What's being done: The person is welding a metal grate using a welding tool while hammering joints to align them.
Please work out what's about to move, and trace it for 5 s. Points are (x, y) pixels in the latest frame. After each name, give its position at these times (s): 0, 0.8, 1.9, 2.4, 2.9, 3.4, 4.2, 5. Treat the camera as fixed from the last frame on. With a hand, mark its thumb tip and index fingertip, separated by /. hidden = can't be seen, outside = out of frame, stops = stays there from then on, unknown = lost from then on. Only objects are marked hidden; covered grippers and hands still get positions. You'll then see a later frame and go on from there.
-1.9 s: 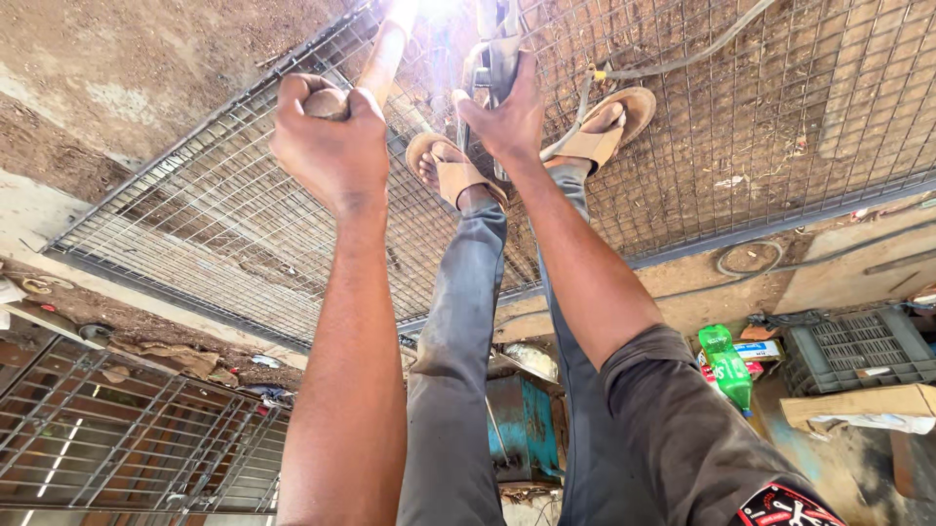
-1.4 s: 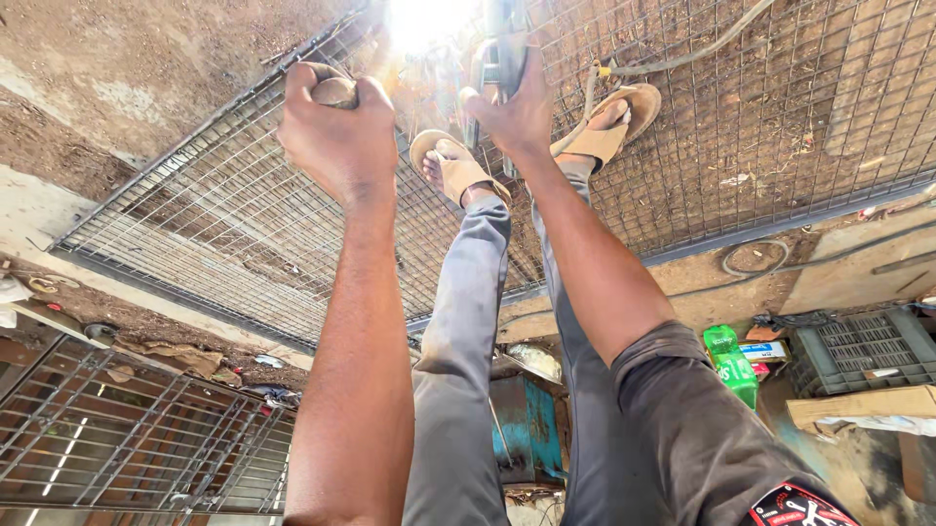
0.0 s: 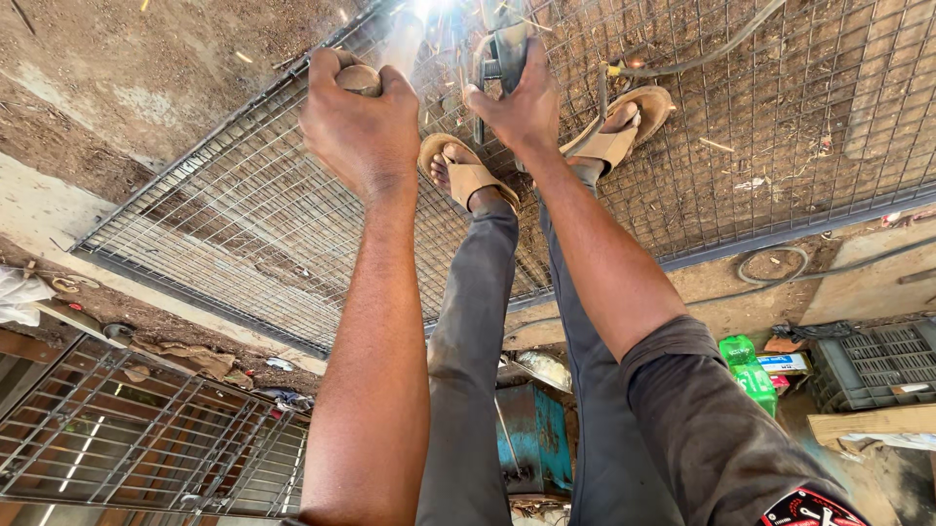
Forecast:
wooden-handled hammer: (377, 67) (371, 75) (301, 152) (282, 124) (275, 111) (285, 141) (282, 169) (239, 184)
welding electrode holder with cable: (503, 53) (527, 86) (475, 130) (472, 120) (464, 104) (441, 96) (468, 107) (465, 125)
left hand: (383, 74)/(358, 67) (378, 85)/(354, 83) (307, 174)/(291, 177) (287, 140)/(258, 136) (284, 134)/(256, 130) (302, 158)/(280, 159) (283, 186)/(271, 190) (246, 205)/(210, 190)
right hand: (473, 91)/(517, 47) (485, 109)/(549, 76) (439, 148)/(478, 122) (432, 142)/(466, 120) (420, 130)/(468, 98) (398, 120)/(445, 82) (425, 145)/(473, 96) (410, 168)/(490, 110)

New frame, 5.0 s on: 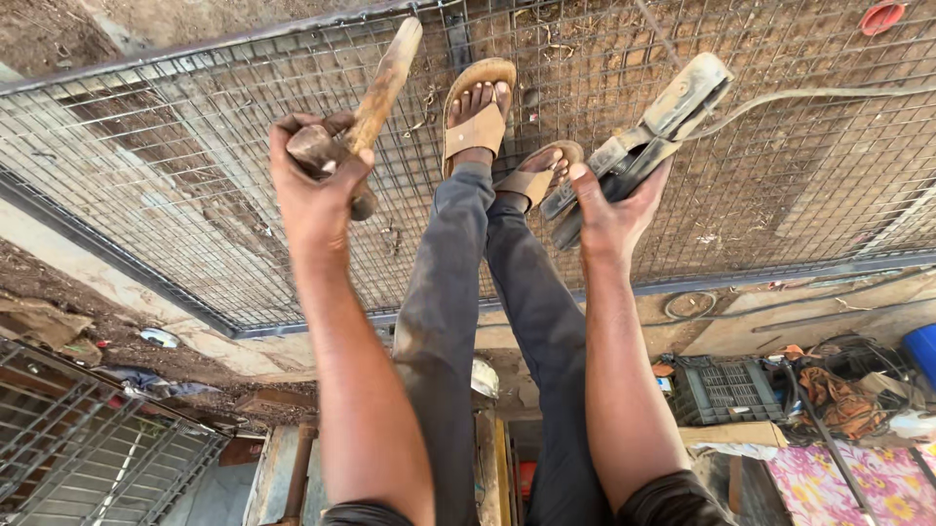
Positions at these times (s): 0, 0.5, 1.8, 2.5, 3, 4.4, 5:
wooden-handled hammer: (358, 129) (282, 127) (319, 71) (299, 96) (374, 39) (312, 68) (331, 87)
welding electrode holder with cable: (643, 146) (628, 136) (690, 141) (687, 136) (699, 143) (677, 134) (662, 117)
left hand: (366, 159)/(308, 123) (245, 212)/(231, 113) (340, 98)/(318, 99) (314, 105)/(304, 90) (387, 66)/(355, 57) (349, 70)/(343, 60) (363, 97)/(352, 92)
right hand: (571, 171)/(658, 137) (551, 170)/(638, 124) (599, 190)/(704, 132) (595, 191)/(701, 128) (602, 187)/(702, 130) (584, 184)/(686, 127) (570, 174)/(676, 112)

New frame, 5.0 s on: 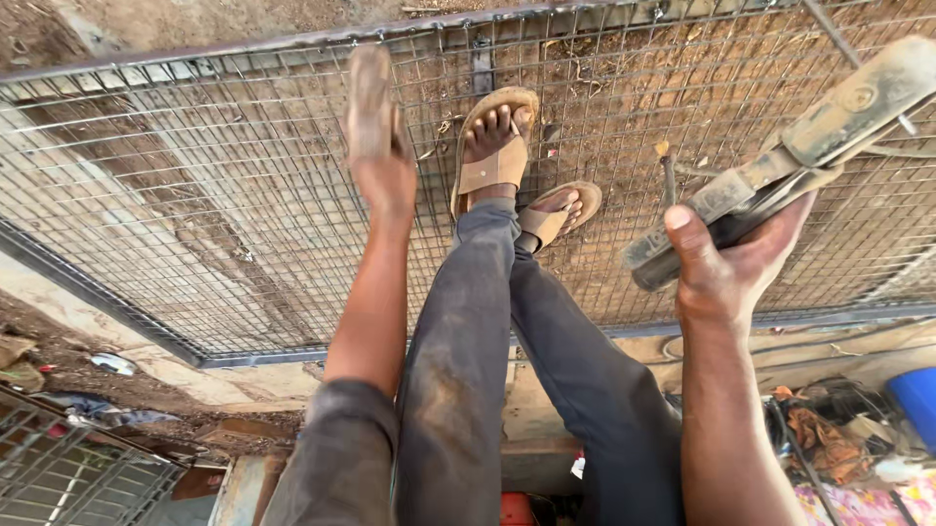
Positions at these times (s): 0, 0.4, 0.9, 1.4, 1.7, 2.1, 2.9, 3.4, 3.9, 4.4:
wooden-handled hammer: (371, 108) (389, 131) (376, 131) (402, 115) (342, 192) (336, 162) (273, 223) (114, 153) (236, 193) (336, 172)
welding electrode holder with cable: (782, 164) (753, 150) (729, 143) (711, 145) (707, 131) (697, 147) (717, 148) (705, 135) (717, 153) (730, 157)
left hand: (404, 121)/(392, 115) (406, 150)/(395, 135) (392, 139)/(369, 138) (410, 137)/(387, 132) (332, 194)/(318, 161) (308, 173)/(313, 122) (211, 294)/(215, 194) (45, 261)/(47, 148) (79, 262)/(118, 162) (325, 206)/(266, 135)
right hand: (673, 220)/(787, 158) (647, 214)/(760, 149) (621, 213)/(725, 140) (602, 212)/(707, 137) (613, 196)/(724, 128) (599, 210)/(706, 136) (613, 207)/(727, 133) (601, 205)/(713, 127) (615, 202)/(729, 137) (640, 185)/(756, 141)

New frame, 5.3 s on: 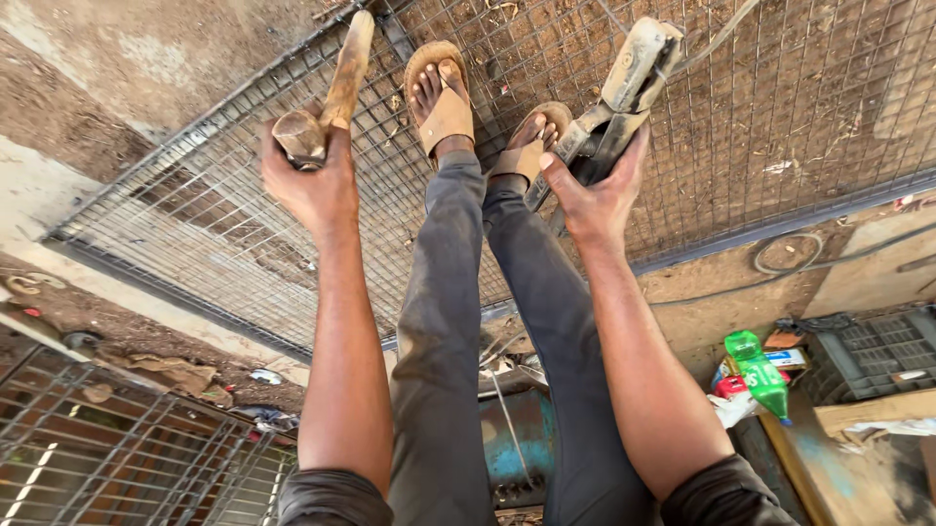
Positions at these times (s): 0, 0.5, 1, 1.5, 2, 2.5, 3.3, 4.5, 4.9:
wooden-handled hammer: (331, 108) (361, 102) (321, 131) (305, 145) (360, 131) (369, 123) (336, 124) (356, 124) (340, 157)
welding electrode holder with cable: (614, 117) (582, 125) (583, 158) (580, 169) (554, 198) (570, 203) (569, 210) (555, 210) (551, 217)
left hand: (336, 124)/(287, 112) (387, 122)/(346, 103) (338, 165)/(287, 119) (339, 168)/(310, 153) (370, 141)/(343, 133) (375, 121)/(349, 115) (362, 134)/(334, 128) (367, 128)/(342, 128) (376, 144)/(347, 122)
right hand: (545, 159)/(634, 108) (544, 181)/(605, 116) (542, 200)/(592, 158) (540, 210)/(588, 164) (518, 231)/(565, 181) (528, 234)/(587, 175) (528, 238)/(589, 174) (524, 237)/(564, 174) (521, 242)/(551, 186)

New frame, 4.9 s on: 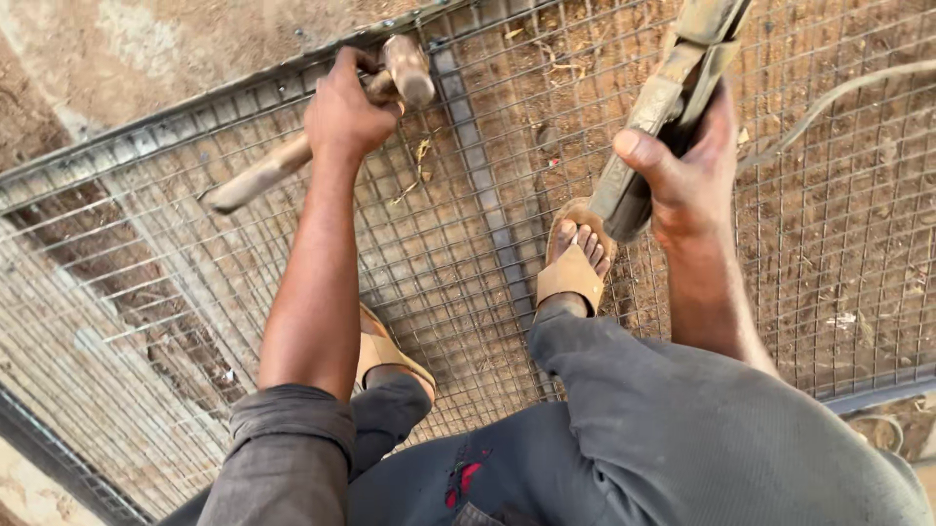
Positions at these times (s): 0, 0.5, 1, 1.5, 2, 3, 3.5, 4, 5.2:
wooden-handled hammer: (344, 117) (267, 16) outside outside outside outside outside outside outside
welding electrode holder with cable: (673, 105) (640, 129) (670, 102) (617, 96) (728, 102) (817, 111) (692, 75) (612, 41) (572, 68)
left hand: (396, 109)/(367, 72) outside outside outside outside outside outside outside outside
right hand: (623, 142)/(666, 72) (581, 174)/(643, 122) (598, 145)/(661, 99) (570, 134)/(626, 92) (653, 139)/(723, 101) (735, 145)/(810, 108) (637, 113)/(695, 71) (573, 91)/(629, 48) (552, 116)/(605, 54)

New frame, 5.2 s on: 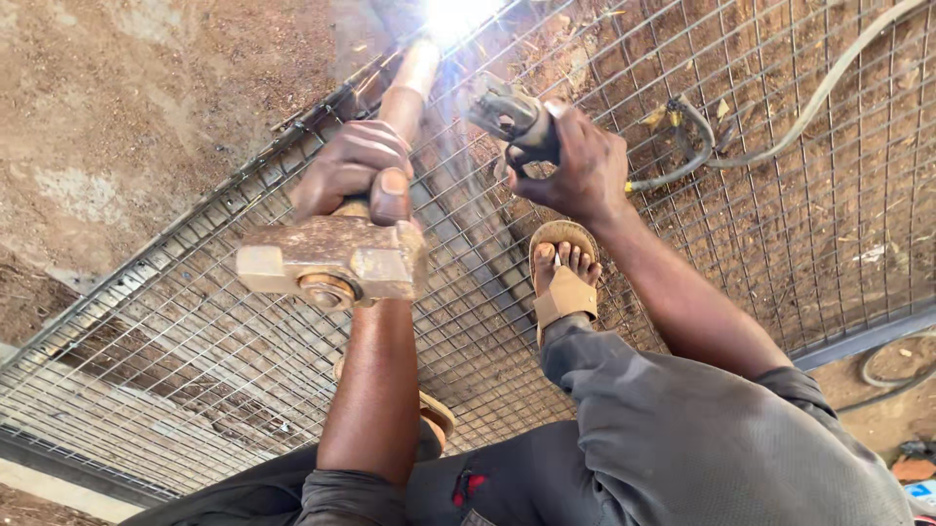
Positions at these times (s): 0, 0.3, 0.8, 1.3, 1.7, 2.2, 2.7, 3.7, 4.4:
wooden-handled hammer: (358, 205) (362, 201) (361, 204) (351, 202) (231, 301) (182, 362) (170, 357) stops
welding electrode holder with cable: (519, 123) (526, 118) (520, 113) (520, 104) (486, 128) (434, 132) (454, 91) (444, 125) (435, 119)
left hand: (402, 173)/(384, 183) (400, 163)/(387, 183) (402, 181)/(386, 183) (392, 199)/(383, 173) (215, 296)/(221, 273) (152, 359)/(138, 363) (141, 340)/(134, 359) (137, 335)/(152, 343) (133, 338)/(132, 347)
right hand: (512, 174)/(550, 102) (517, 170)/(556, 108) (511, 166)/(551, 109) (513, 162)/(554, 107) (492, 183)/(514, 109) (453, 169)/(460, 119) (458, 173)/(463, 97) (460, 163)/(460, 111) (452, 164)/(462, 109)

